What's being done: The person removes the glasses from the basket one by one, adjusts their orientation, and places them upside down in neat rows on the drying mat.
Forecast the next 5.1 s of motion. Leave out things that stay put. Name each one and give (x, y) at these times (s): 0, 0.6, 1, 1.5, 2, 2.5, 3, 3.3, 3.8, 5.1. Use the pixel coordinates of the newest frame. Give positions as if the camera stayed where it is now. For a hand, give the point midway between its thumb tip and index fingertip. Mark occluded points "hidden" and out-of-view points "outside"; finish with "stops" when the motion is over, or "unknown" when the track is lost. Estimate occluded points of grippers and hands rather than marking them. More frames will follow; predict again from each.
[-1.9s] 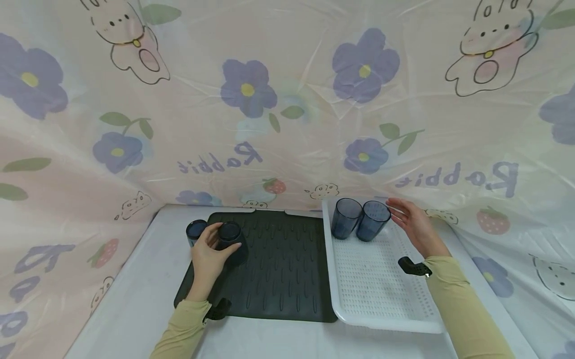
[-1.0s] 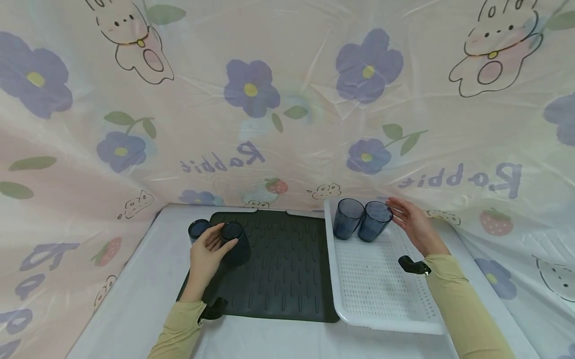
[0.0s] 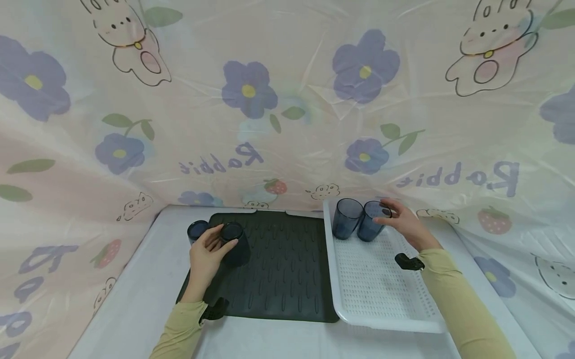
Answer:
blue translucent glass: (373, 220) (373, 220) (372, 220) (373, 221) (373, 222) (375, 226) (376, 228) (375, 227) (371, 226) (360, 215)
right hand: (382, 209) (379, 210) (378, 210) (377, 210) (377, 212) (379, 215) (382, 217) (381, 218) (378, 217) (370, 207)

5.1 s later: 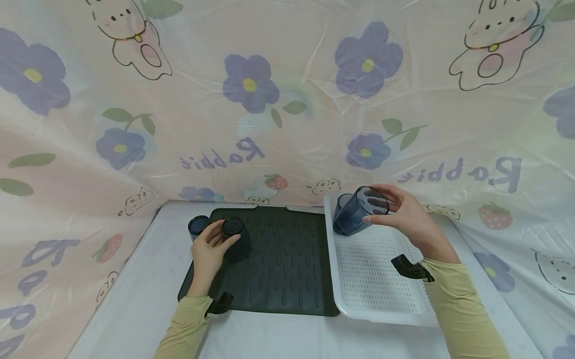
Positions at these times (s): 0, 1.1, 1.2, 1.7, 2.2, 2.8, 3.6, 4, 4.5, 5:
blue translucent glass: (361, 210) (339, 213) (337, 214) (327, 214) (319, 216) (311, 217) (308, 217) (306, 217) (305, 218) (301, 219)
left hand: (231, 229) (232, 228) (232, 228) (230, 226) (231, 225) (255, 219) (286, 225) (291, 225) (292, 225) (285, 220)
right hand: (371, 202) (351, 205) (348, 206) (341, 206) (335, 207) (329, 208) (329, 208) (328, 208) (327, 210) (325, 213)

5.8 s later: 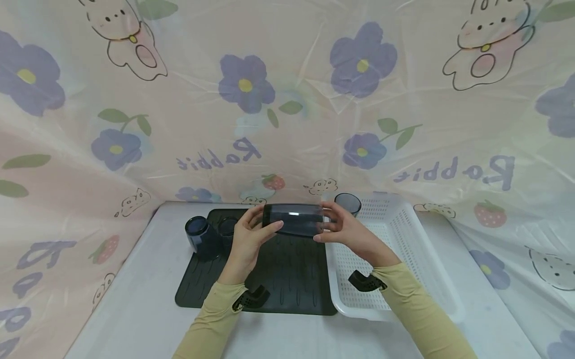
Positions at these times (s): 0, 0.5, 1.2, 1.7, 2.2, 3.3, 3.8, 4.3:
blue translucent glass: (294, 219) (294, 219) (283, 216) (277, 221) (272, 225) (266, 232) stops
left hand: (274, 215) (274, 214) (265, 212) (260, 216) (260, 218) (267, 223) stops
right hand: (318, 220) (319, 219) (333, 206) (351, 196) (359, 194) (367, 188) stops

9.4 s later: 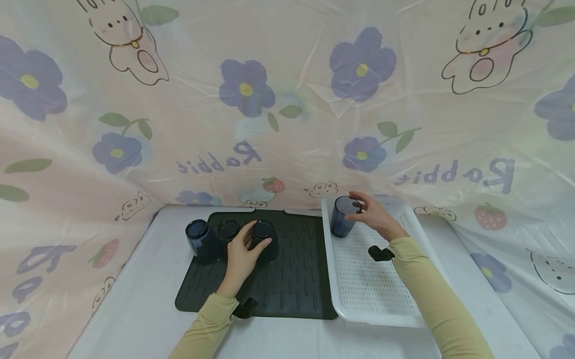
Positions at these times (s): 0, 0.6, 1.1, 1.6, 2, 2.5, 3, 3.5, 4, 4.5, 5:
blue translucent glass: (345, 216) (345, 218) (346, 220) (347, 225) (348, 227) (348, 231) (349, 234) (351, 239) (359, 236) (360, 232) (359, 223)
right hand: (351, 205) (351, 208) (350, 211) (352, 217) (353, 219) (353, 224) (353, 227) (355, 231) (363, 228) (365, 225) (367, 217)

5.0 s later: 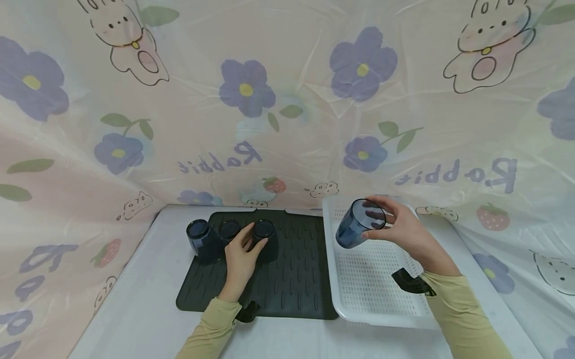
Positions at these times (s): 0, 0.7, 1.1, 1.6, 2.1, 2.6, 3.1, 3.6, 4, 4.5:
blue translucent glass: (359, 223) (348, 223) (336, 225) (324, 228) (319, 232) (312, 236) (306, 233) stops
left hand: (261, 232) (261, 234) (260, 236) (263, 234) (272, 236) (284, 240) (294, 243) stops
right hand: (368, 217) (358, 216) (348, 217) (335, 220) (331, 225) (326, 228) stops

